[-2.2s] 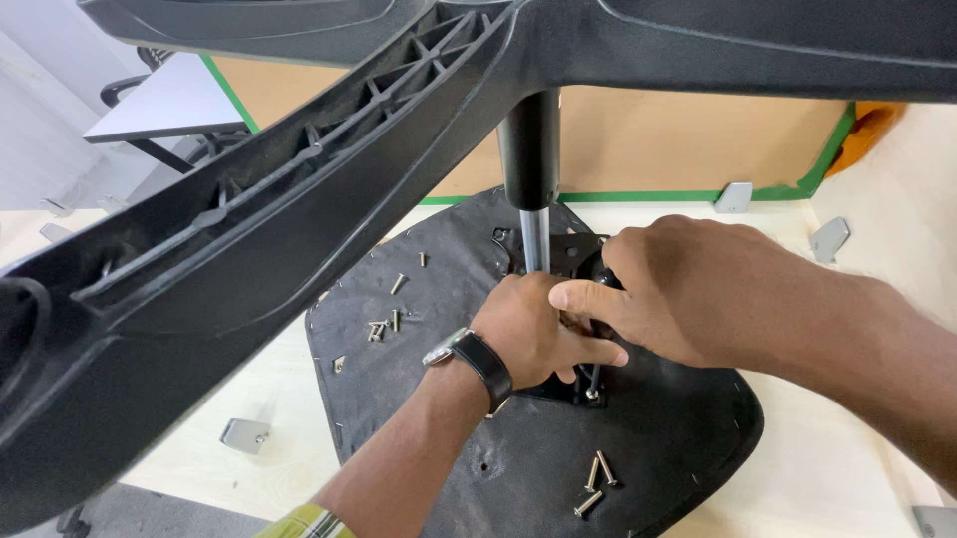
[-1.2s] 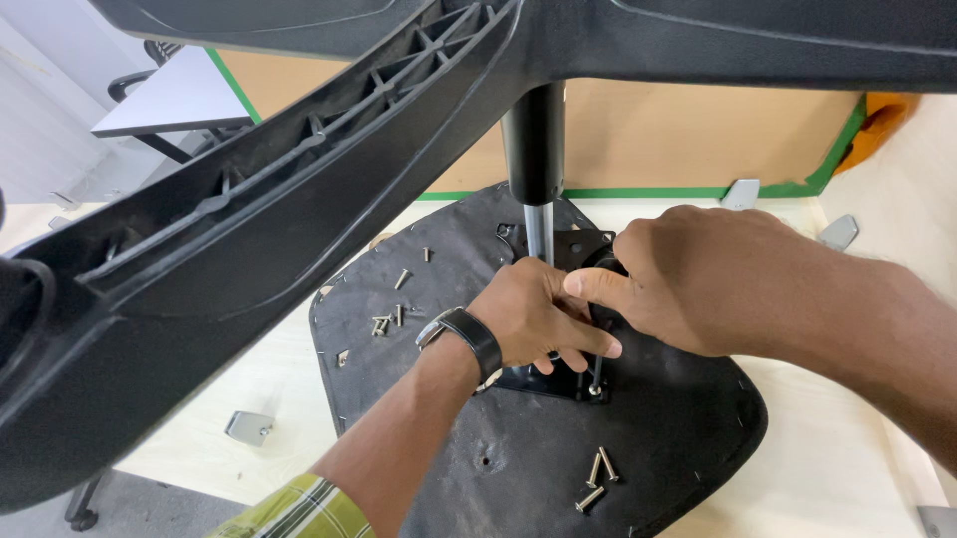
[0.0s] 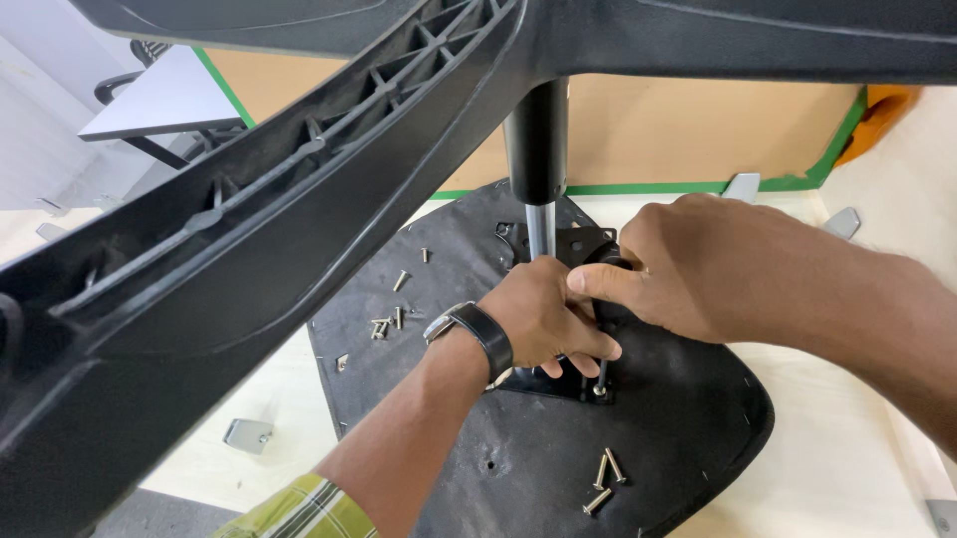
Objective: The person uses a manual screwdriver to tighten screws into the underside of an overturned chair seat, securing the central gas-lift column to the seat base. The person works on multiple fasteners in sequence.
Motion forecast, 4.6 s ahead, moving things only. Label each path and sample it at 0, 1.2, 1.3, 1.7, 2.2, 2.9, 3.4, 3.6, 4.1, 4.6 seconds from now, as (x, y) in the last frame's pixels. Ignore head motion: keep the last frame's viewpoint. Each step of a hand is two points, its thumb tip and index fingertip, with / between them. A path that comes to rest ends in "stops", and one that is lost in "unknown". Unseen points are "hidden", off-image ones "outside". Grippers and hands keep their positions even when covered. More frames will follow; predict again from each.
left hand: (612, 354)/(588, 343) (616, 345)/(583, 329) (629, 342)/(594, 324) (609, 344)/(589, 335) (604, 343)/(591, 342) (616, 354)/(585, 335) (604, 356)/(583, 342) (606, 347)/(590, 343) (617, 353)/(581, 345) (600, 348)/(592, 337)
right hand: (587, 291)/(682, 306) (597, 309)/(653, 304) (582, 296)/(665, 297) (598, 288)/(645, 288) (642, 311)/(614, 281) (602, 301)/(657, 302) (621, 322)/(580, 280) (588, 308)/(606, 277) (585, 283)/(642, 289) (625, 302)/(564, 244)

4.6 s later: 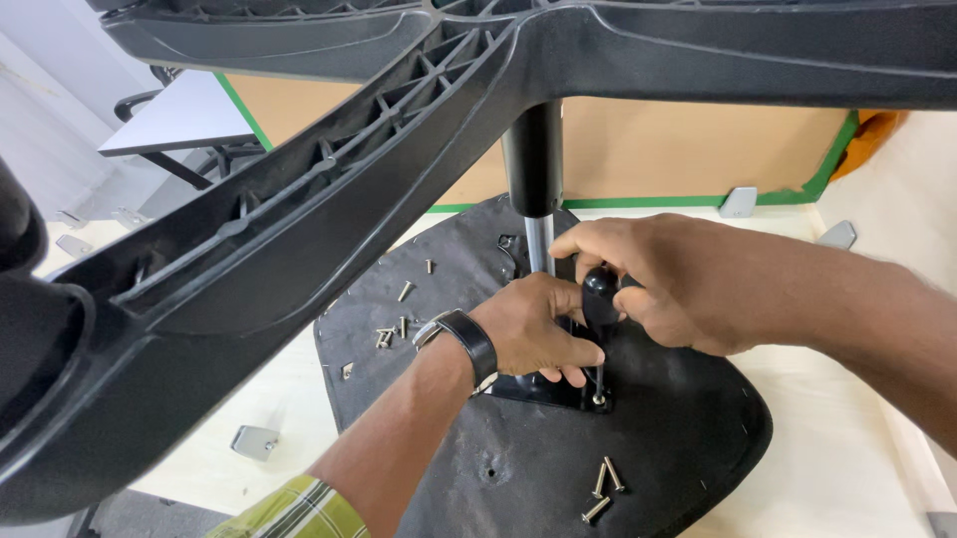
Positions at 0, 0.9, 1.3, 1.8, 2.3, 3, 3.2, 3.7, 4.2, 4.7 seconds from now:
left hand: (600, 355)/(592, 345) (609, 359)/(587, 332) (604, 360)/(603, 342) (633, 351)/(587, 336) (610, 358)/(600, 328) (620, 357)/(592, 341) (628, 354)/(589, 348) (607, 359)/(591, 340) (614, 358)/(598, 337) (614, 369)/(592, 348)
right hand: (621, 309)/(563, 254) (597, 306)/(598, 307) (627, 319)/(558, 270) (585, 299)/(656, 302) (590, 305)/(586, 283) (596, 308)/(651, 306) (586, 305)/(568, 289) (635, 314)/(601, 284) (605, 310)/(656, 303) (609, 321)/(611, 302)

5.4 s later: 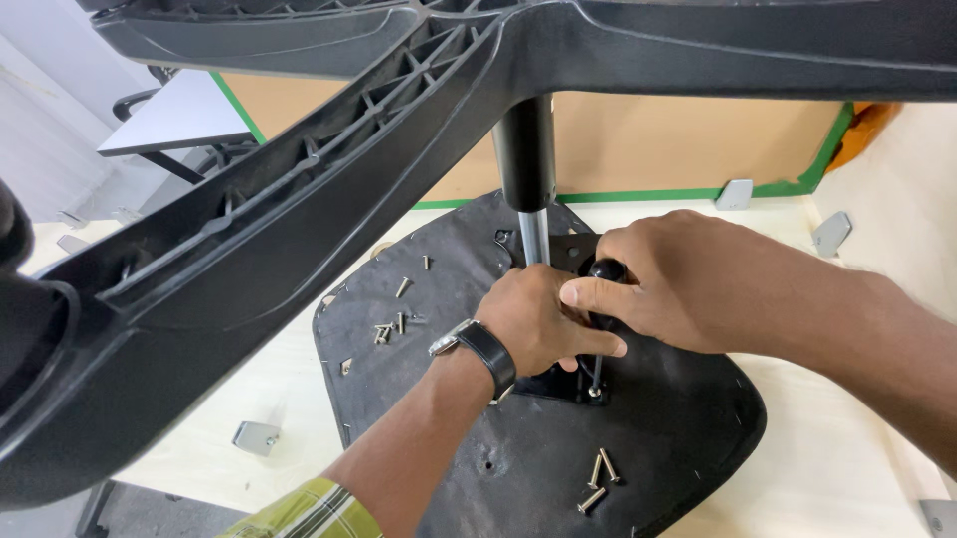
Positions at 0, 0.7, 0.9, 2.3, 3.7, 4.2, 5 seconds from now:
left hand: (615, 353)/(583, 337) (603, 356)/(593, 347) (610, 355)/(578, 343) (602, 359)/(582, 346) (619, 354)/(578, 347) (618, 368)/(573, 355) (596, 368)/(590, 351)
right hand: (576, 294)/(634, 309) (614, 319)/(584, 294) (617, 306)/(645, 287) (602, 306)/(597, 266) (567, 295)/(631, 314) (574, 309)/(624, 322) (647, 338)/(604, 330)

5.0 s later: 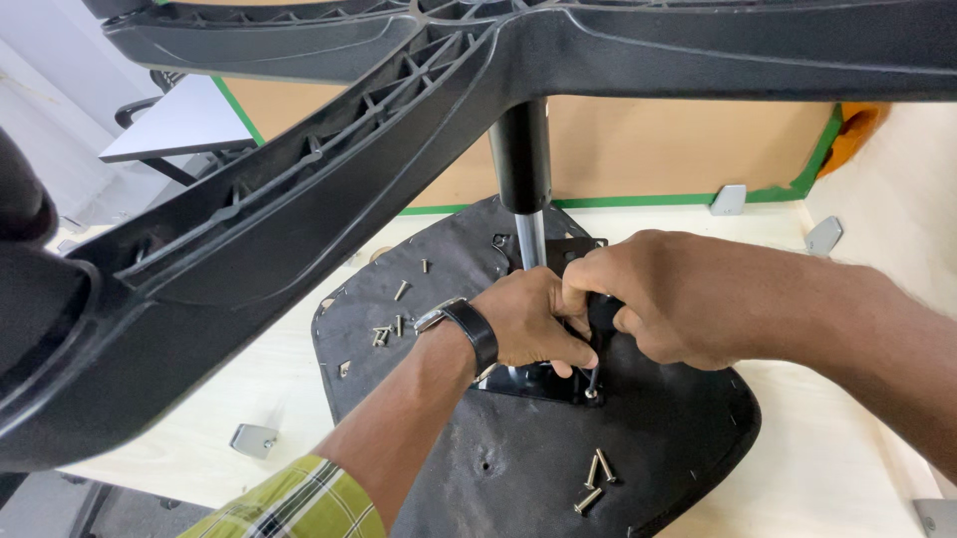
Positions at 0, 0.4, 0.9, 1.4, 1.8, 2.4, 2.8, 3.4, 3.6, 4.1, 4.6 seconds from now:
left hand: (590, 362)/(584, 346) (600, 355)/(577, 347) (604, 357)/(575, 347) (596, 367)/(578, 348) (604, 357)/(576, 350) (620, 352)/(586, 339) (614, 361)/(589, 322) (604, 360)/(582, 353) (605, 359)/(585, 336) (609, 364)/(583, 348) (609, 360)/(581, 346)
right hand: (639, 330)/(597, 324) (605, 315)/(642, 312) (618, 305)/(627, 306) (650, 333)/(582, 327) (640, 320)/(638, 294) (584, 286)/(647, 303) (593, 311)/(622, 302) (641, 321)/(637, 303) (594, 323)/(646, 323) (579, 312)/(652, 324) (571, 306)/(640, 319)

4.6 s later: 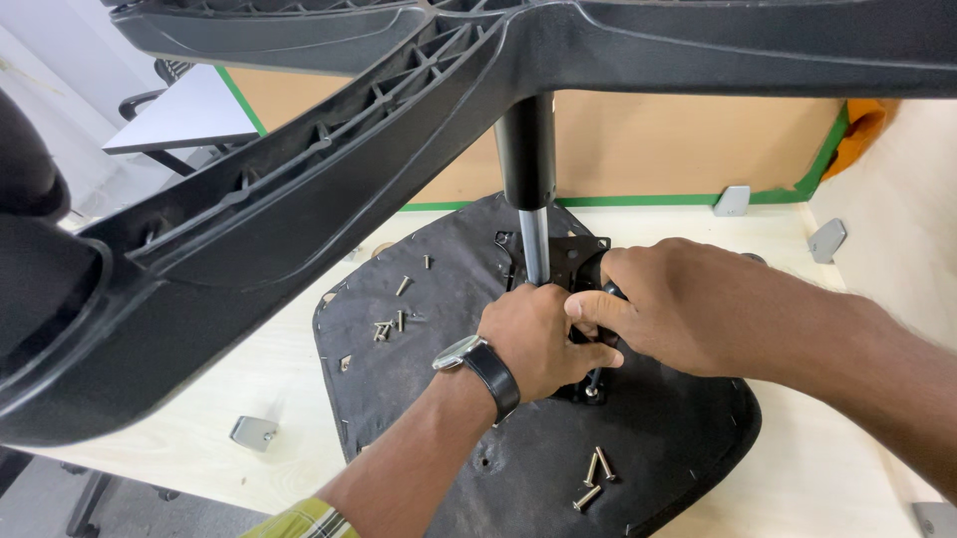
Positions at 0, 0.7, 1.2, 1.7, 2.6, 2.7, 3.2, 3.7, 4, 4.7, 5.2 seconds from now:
black-handled screwdriver: (607, 333) (602, 321) (602, 322) (614, 329) (607, 335) (609, 334) (599, 321) (598, 312) stops
left hand: (614, 361)/(585, 347) (612, 353)/(575, 349) (603, 355)/(602, 343) (617, 356)/(598, 340) (606, 359)/(595, 345) (606, 360)/(599, 342) (599, 354)/(586, 349) (606, 347)/(574, 342) (603, 348)/(593, 326) (615, 345)/(577, 338) (595, 343)/(583, 337)
right hand: (577, 306)/(646, 321) (607, 315)/(605, 298) (627, 329)/(604, 310) (591, 292)/(638, 307) (598, 324)/(644, 309) (615, 328)/(650, 309) (580, 313)/(638, 289) (566, 281)/(640, 284) (597, 288)/(622, 256) (571, 289)/(625, 276) (632, 305)/(609, 272)

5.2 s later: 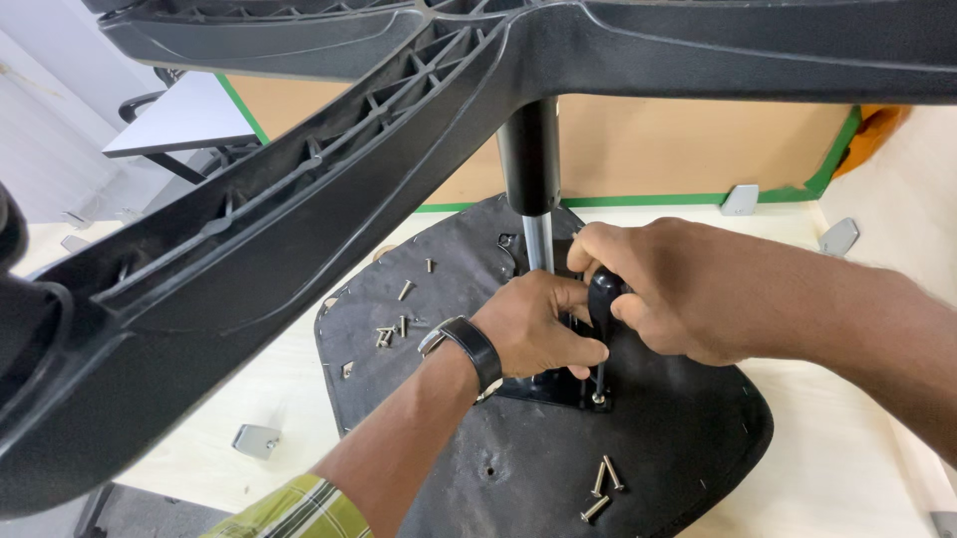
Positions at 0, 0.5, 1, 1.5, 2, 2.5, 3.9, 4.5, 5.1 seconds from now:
left hand: (599, 352)/(587, 346) (625, 342)/(584, 347) (605, 351)/(612, 327) (618, 349)/(579, 337) (606, 362)/(593, 325) (612, 359)/(577, 338) (604, 365)/(588, 350) (615, 382)/(578, 351) (610, 354)/(587, 351)
right hand: (637, 314)/(614, 279) (587, 304)/(654, 283) (632, 304)/(590, 226) (602, 298)/(657, 303) (607, 304)/(629, 296) (604, 307)/(644, 289) (638, 324)/(606, 290) (599, 327)/(629, 281) (589, 312)/(634, 296)

